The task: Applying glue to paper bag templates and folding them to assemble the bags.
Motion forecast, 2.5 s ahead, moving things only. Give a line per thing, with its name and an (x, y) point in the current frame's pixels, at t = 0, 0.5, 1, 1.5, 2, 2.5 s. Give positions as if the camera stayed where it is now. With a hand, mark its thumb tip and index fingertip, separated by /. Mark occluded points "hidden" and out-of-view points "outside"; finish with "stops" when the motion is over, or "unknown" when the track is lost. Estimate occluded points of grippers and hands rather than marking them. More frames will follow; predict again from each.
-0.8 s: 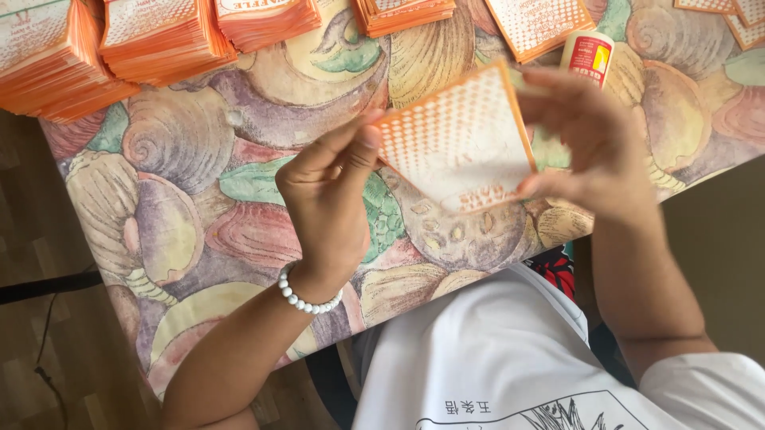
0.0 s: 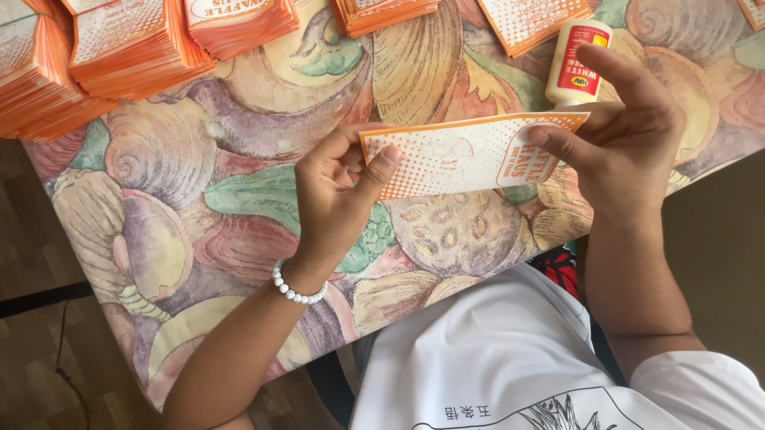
orange and white paper waffle bag: (464, 156) (468, 160) (467, 160) (464, 162) (461, 163) (452, 173)
left hand: (393, 153)/(392, 136) (389, 147)/(391, 142) (389, 146)/(392, 144) (388, 144)/(391, 145) (380, 169)/(370, 127) (416, 237)/(412, 177)
right hand: (529, 139)/(585, 52) (547, 122)/(615, 37) (549, 114)/(607, 32) (542, 112)/(594, 31) (502, 95)/(505, 50) (412, 171)/(409, 165)

